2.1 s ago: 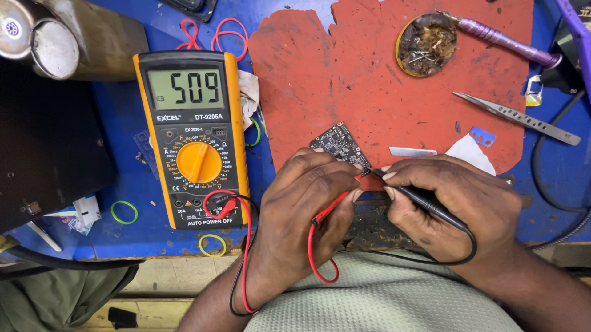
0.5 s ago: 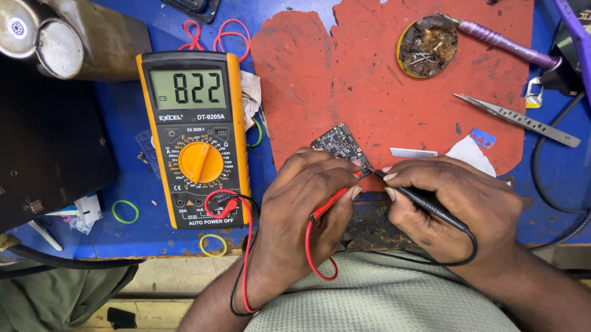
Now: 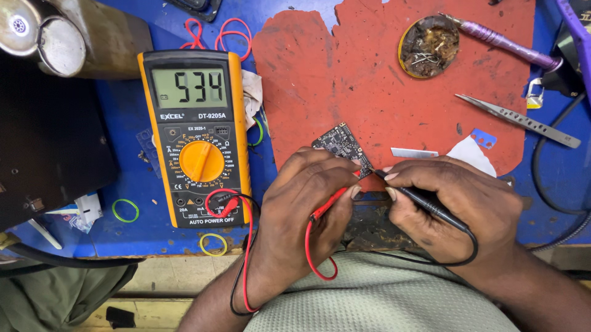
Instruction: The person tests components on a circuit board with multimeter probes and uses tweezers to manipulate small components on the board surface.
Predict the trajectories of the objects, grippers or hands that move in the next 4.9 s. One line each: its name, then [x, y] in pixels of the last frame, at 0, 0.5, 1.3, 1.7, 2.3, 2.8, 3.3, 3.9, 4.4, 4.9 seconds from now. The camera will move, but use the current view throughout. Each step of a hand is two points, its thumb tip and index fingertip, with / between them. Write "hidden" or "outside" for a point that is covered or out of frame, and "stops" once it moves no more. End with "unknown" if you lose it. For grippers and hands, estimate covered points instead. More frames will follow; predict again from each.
small black circuit board: [344, 149] [344, 149] [346, 148] [344, 151] [340, 158] [340, 158] [361, 153] [360, 122] [376, 144] [365, 130]
red multimeter probe: [331, 200] [333, 198] [297, 200] [276, 220] [264, 260] [284, 293] [314, 262] [283, 227] [280, 199] [284, 199]
black multimeter probe: [422, 200] [423, 200] [453, 200] [474, 217] [485, 287] outside [517, 331] [400, 191] [422, 220] [547, 186]
white tissue piece: [472, 157] [472, 157] [472, 157] [472, 157] [472, 157] [472, 157] [454, 235] [448, 222] stops
left hand: [352, 191]/[352, 175] [354, 191]/[352, 173] [324, 181]/[313, 175] [302, 192]/[295, 188] [292, 266]/[300, 257] [305, 267]/[293, 267] [321, 227]/[311, 219] [303, 219]/[292, 207] [313, 204]/[318, 157] [330, 191]/[305, 121]
right hand: [390, 192]/[399, 173] [391, 191]/[400, 172] [417, 180]/[436, 169] [437, 185]/[454, 181] [442, 252]/[451, 237] [401, 306]/[407, 313] [451, 287]/[459, 279] [354, 190]/[336, 150] [357, 219]/[370, 195] [446, 168]/[449, 144]

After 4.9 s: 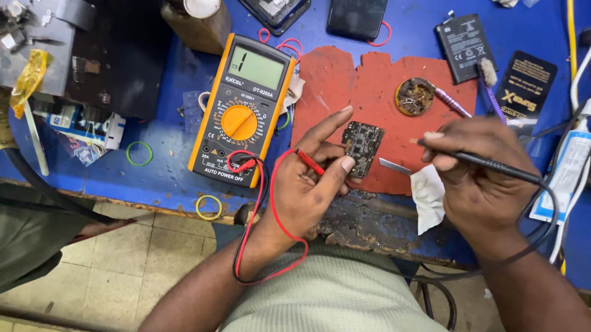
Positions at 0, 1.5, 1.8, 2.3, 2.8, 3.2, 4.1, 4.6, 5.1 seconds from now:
red multimeter probe: [312, 164] [317, 159] [317, 159] [317, 158] [317, 159] [318, 160] [317, 161] [336, 170] [326, 167]
black multimeter probe: [482, 162] [436, 166] [437, 166] [434, 166] [445, 164] [446, 163] [450, 164] [484, 138] [516, 130]
left hand: [350, 162]/[346, 110] [357, 161]/[347, 114] [357, 160]/[346, 115] [357, 162]/[346, 116] [357, 163]/[347, 116] [359, 163]/[349, 117] [357, 164]/[346, 118] [354, 152]/[362, 114] [344, 141]/[357, 123]
right hand: [429, 153]/[433, 138] [394, 171]/[418, 166] [394, 170]/[418, 164] [392, 168]/[411, 164] [369, 175]/[385, 146] [368, 175]/[381, 144] [369, 174]/[390, 152] [431, 132]/[424, 133] [444, 125]/[460, 124]

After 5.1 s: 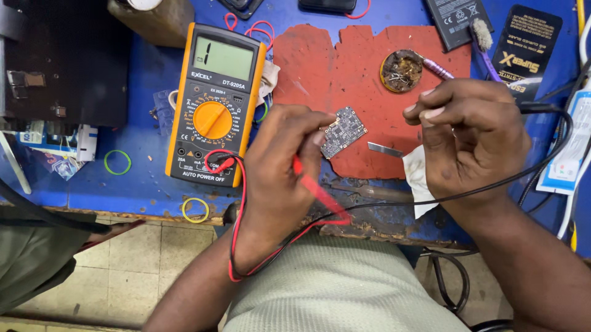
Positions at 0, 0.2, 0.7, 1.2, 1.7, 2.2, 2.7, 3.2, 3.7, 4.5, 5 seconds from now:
red multimeter probe: [298, 166] [279, 170] [298, 181] [295, 153] [309, 157] [311, 156] [304, 157] [295, 153] [295, 168] [312, 187] [318, 187]
black multimeter probe: [503, 109] [487, 112] [441, 127] [446, 120] [397, 144] [388, 154] [387, 160] [414, 141] [411, 143] [406, 139] [385, 160]
left hand: [316, 135]/[326, 116] [290, 161]/[308, 142] [310, 170]/[316, 160] [316, 152]/[309, 138] [324, 159]/[316, 148] [325, 160]/[318, 147] [319, 159]/[313, 147] [309, 152]/[311, 144] [316, 150]/[318, 140] [330, 158]/[329, 144] [331, 161]/[333, 144]
right hand: [424, 109]/[440, 106] [426, 120]/[434, 119] [411, 122]/[440, 102] [410, 121]/[428, 113] [375, 152]/[384, 139] [365, 158]/[377, 147] [359, 163]/[372, 152] [385, 142]/[396, 131] [383, 138]/[395, 128] [380, 134]/[383, 121] [367, 154]/[357, 142]

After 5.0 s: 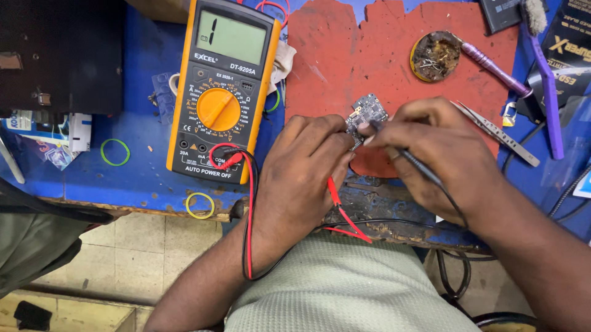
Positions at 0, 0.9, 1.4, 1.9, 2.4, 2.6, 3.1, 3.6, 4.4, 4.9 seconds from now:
small black circuit board: [367, 118] [373, 139] [374, 146] [375, 146] [376, 149] [376, 149] [377, 150] [365, 147] [361, 153] [320, 134]
red multimeter probe: [332, 188] [309, 168] [301, 168] [301, 169] [310, 175] [313, 180] [314, 187] [303, 177] [301, 178] [271, 181]
black multimeter probe: [413, 160] [461, 133] [465, 118] [466, 120] [450, 159] [455, 166] [460, 173] [446, 134] [460, 133] outside
left hand: [349, 159]/[353, 140] [338, 142]/[342, 132] [336, 151]/[347, 122] [335, 153]/[348, 121] [344, 154]/[345, 143] [348, 159]/[343, 148] [357, 167]/[348, 150] [342, 149]/[350, 130] [335, 159]/[348, 141] [305, 160]/[295, 111]
right hand: [391, 152]/[381, 139] [401, 132]/[429, 112] [408, 130]/[434, 112] [408, 131]/[433, 109] [398, 160]/[425, 142] [399, 159]/[425, 156] [399, 159]/[430, 161] [401, 142]/[424, 118] [460, 107]/[456, 101] outside

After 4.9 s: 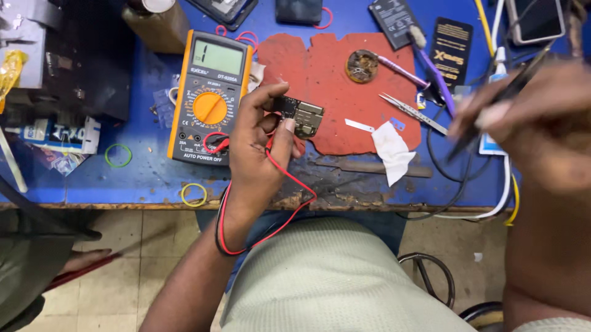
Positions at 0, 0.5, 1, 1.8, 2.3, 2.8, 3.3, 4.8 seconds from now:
small black circuit board: [300, 116] [318, 135] [336, 129] [341, 115] [341, 117] stops
red multimeter probe: [271, 143] [284, 150] [324, 151] stops
black multimeter probe: [499, 100] [382, 260] hidden hidden hidden hidden hidden hidden
perforated steel tweezers: [416, 114] [416, 114] [413, 110] [460, 140] [425, 136] [396, 147] [389, 150] [365, 165]
left hand: [293, 125]/[282, 87] [312, 143]/[316, 110] [316, 144]/[333, 106] [336, 141]/[344, 105] [332, 142]/[342, 108] [337, 146]/[341, 112] [336, 144]/[342, 112] [334, 142]/[337, 113]
right hand: [489, 134]/[478, 128] [380, 262]/[379, 241] [419, 118]/[420, 107] [430, 151]/[422, 142] [392, 140]/[400, 132] [367, 148]/[375, 140] [361, 152]/[371, 141] [360, 167]/[348, 153]

